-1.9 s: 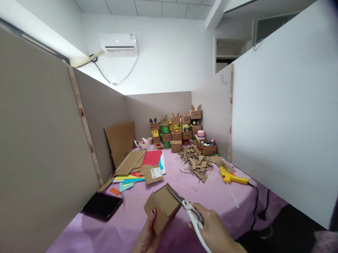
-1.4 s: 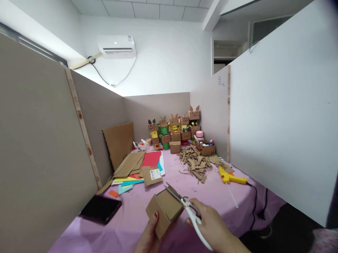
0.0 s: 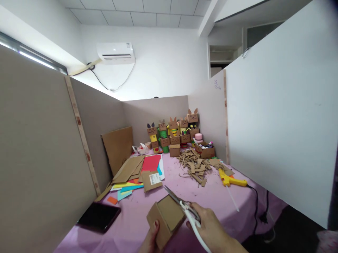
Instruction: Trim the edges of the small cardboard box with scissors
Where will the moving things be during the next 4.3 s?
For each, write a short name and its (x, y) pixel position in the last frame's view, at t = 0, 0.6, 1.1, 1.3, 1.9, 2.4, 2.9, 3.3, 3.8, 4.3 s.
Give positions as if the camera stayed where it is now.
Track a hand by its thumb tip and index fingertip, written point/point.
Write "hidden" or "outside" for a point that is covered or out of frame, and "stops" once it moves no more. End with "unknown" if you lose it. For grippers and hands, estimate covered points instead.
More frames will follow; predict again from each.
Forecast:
small cardboard box: (166, 221) (164, 213) (161, 206) (162, 206) (162, 210) (167, 210) (173, 219) (171, 206) (171, 213) (175, 206)
white-handled scissors: (187, 211) (195, 193) stops
left hand: (162, 219)/(165, 216) (160, 213)/(160, 208) (160, 207)/(157, 201) (159, 206)/(157, 201) (157, 209)/(158, 204) (166, 221)/(168, 203) (156, 205)/(163, 195) (171, 214)/(159, 189) (166, 211)/(165, 194) (179, 214)/(163, 195)
right hand: (192, 222)/(185, 215) (201, 201)/(197, 187) (191, 183)/(192, 179) (193, 176)/(194, 173) (191, 173)/(191, 169) (170, 228)/(173, 193) (185, 232)/(172, 205) (186, 209)/(185, 192) (175, 233)/(180, 192) (177, 220)/(183, 195)

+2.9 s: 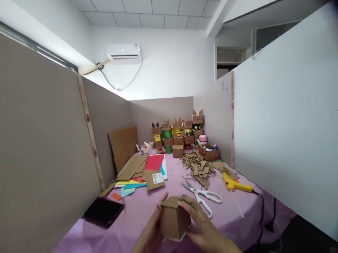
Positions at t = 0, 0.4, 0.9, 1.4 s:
small cardboard box: (175, 219) (174, 205) (173, 212) (177, 205)
left hand: (159, 204)/(166, 194) (174, 213)/(162, 188) (169, 210)/(168, 193) (181, 214)/(166, 194)
right hand: (187, 232)/(175, 205) (188, 210)/(188, 192) (177, 233)/(183, 192) (179, 220)/(186, 195)

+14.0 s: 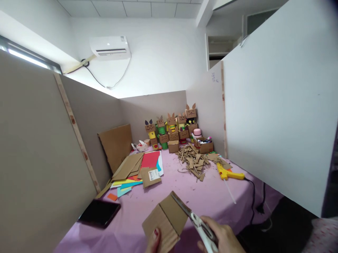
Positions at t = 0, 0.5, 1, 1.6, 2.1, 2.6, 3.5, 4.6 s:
white-handled scissors: (198, 222) (192, 195) (192, 195) (201, 181) (203, 177) (199, 183) (209, 178) (203, 179)
right hand: (204, 246)/(196, 225) (195, 208)/(192, 200) (194, 205)/(191, 198) (196, 180)/(194, 182) (197, 181)/(197, 177) (206, 192)/(200, 175) (206, 183)/(211, 173) (202, 188)/(208, 175)

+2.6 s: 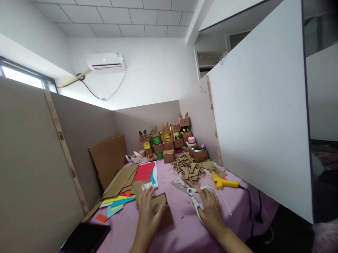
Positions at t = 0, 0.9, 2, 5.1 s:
small cardboard box: (160, 212) (158, 209) (158, 209) outside
white-handled scissors: (194, 195) (205, 189) (198, 190) hidden
left hand: (166, 202)/(159, 188) (191, 183)/(190, 174) (190, 176)/(185, 172) (151, 242)/(170, 247)
right hand: (202, 205)/(196, 186) (202, 195)/(206, 183) (198, 200)/(203, 185) unknown

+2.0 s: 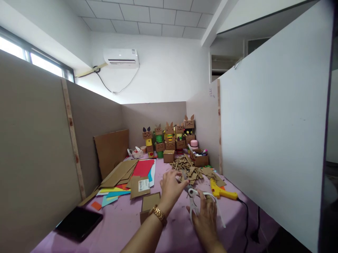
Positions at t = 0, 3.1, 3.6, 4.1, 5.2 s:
small cardboard box: (150, 207) outside outside outside (155, 212)
white-handled scissors: (194, 195) hidden hidden outside (196, 216)
left hand: (187, 179)/(182, 175) (138, 239)/(156, 248) (142, 240)/outside (146, 239)/(164, 251) (155, 216)/(143, 194)

